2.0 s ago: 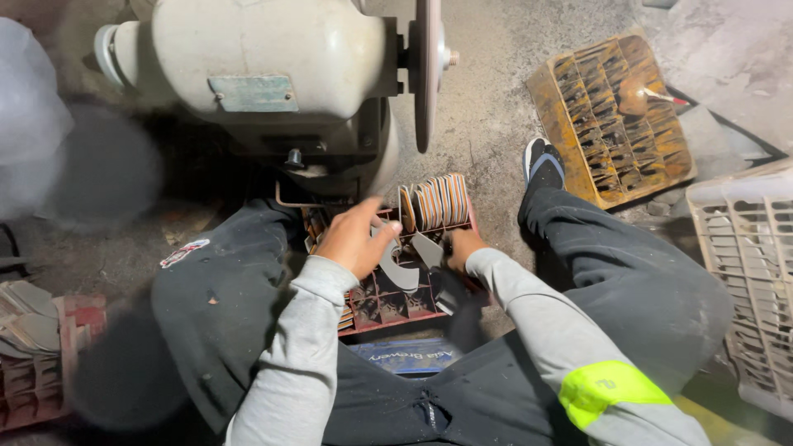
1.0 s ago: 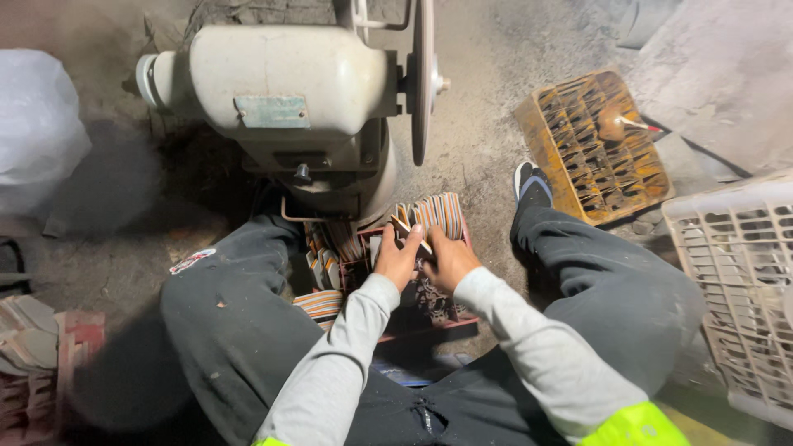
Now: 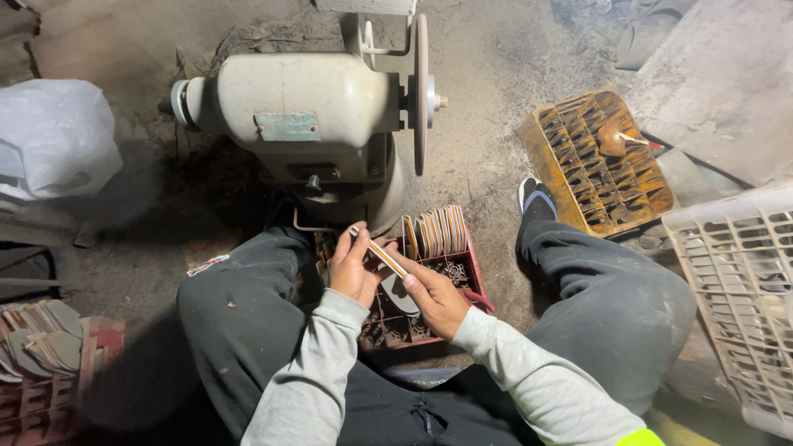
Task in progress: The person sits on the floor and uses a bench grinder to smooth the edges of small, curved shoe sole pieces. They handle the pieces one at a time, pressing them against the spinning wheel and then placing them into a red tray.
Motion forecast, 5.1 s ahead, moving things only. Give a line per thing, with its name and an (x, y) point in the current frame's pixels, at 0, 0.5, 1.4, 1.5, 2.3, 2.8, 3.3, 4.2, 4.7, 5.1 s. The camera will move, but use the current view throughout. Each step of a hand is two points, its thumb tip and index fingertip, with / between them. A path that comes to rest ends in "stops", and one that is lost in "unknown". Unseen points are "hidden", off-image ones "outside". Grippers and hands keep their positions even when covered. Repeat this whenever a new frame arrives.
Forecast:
stack of curved sole pieces with orange and white striped edge: (382, 254) (383, 257) (406, 208) (410, 213) (409, 232) (409, 232) hidden hidden hidden hidden
grey curved sole piece: (398, 295) (398, 295) hidden hidden hidden (403, 257) (431, 199) (427, 223) (417, 188) (427, 224)
left hand: (360, 232)/(363, 222) (374, 235)/(374, 216) (396, 240)/(387, 237) (397, 240)/(389, 237) (394, 238)/(388, 236) (397, 252)/(382, 240) (427, 251)/(427, 227) (419, 272)/(410, 242) (428, 258)/(430, 232) (426, 280)/(418, 250)
right hand: (403, 278)/(390, 248) (397, 287)/(384, 245) (406, 223)/(416, 213) (409, 228)/(418, 214) (403, 288)/(407, 267) (399, 280)/(410, 250) (440, 222)/(432, 178) (470, 234)/(440, 206) (436, 213)/(423, 167) (460, 239)/(437, 201)

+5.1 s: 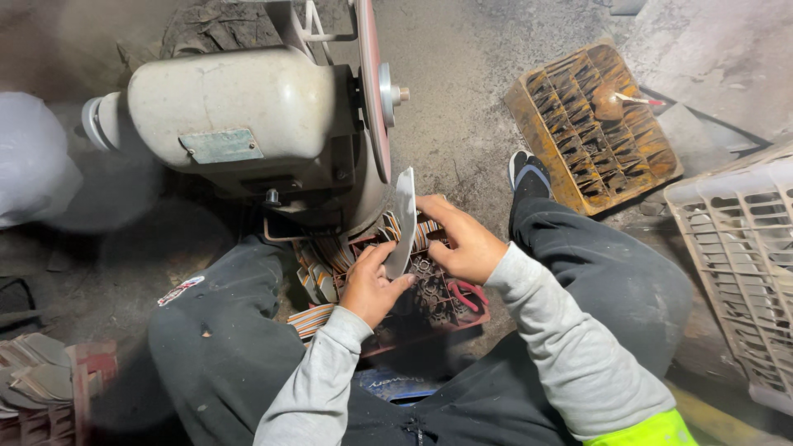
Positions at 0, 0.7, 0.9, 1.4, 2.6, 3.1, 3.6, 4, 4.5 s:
grey curved sole piece: (404, 223) (388, 189) (415, 221) (386, 168) (387, 181) (401, 181) (387, 185) (412, 205) (388, 170)
left hand: (410, 282)/(399, 249) (405, 246)/(408, 222) (412, 277)/(401, 238) (396, 206)/(398, 201) (401, 237)/(403, 230) (408, 245)/(407, 220) (401, 236)/(406, 221) (389, 265)/(389, 226) (399, 228)/(401, 202)
right hand: (438, 245)/(408, 203) (408, 207)/(390, 156) (428, 232)/(406, 211) (407, 172)/(386, 129) (399, 206)/(386, 153) (420, 207)/(399, 169) (406, 203)/(388, 148) (434, 231)/(414, 203) (396, 188)/(391, 135)

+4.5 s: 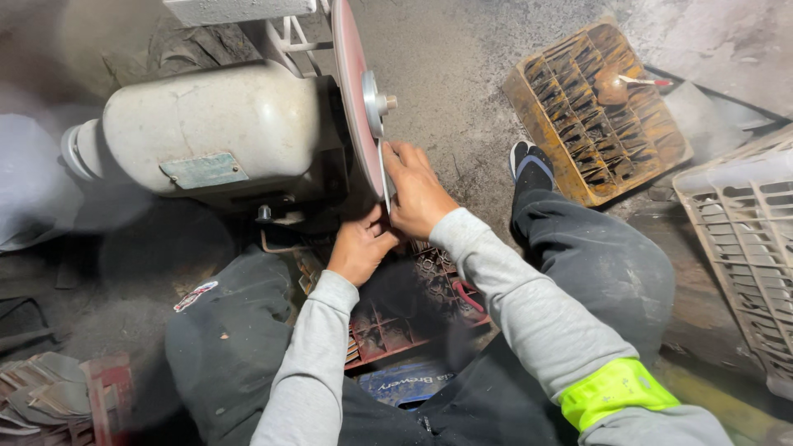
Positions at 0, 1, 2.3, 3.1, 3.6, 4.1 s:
grey curved sole piece: (384, 177) (383, 177) (390, 201) (391, 227) (387, 189) (389, 218)
left hand: (398, 235)/(399, 208) (395, 214)/(395, 205) (402, 236)/(408, 210) (404, 277)/(388, 238) (395, 232)/(403, 207) (404, 268)/(381, 228)
right hand: (393, 196)/(386, 142) (400, 187)/(383, 139) (408, 204)/(390, 162) (435, 238)/(408, 211) (404, 198)/(385, 154) (422, 235)/(410, 216)

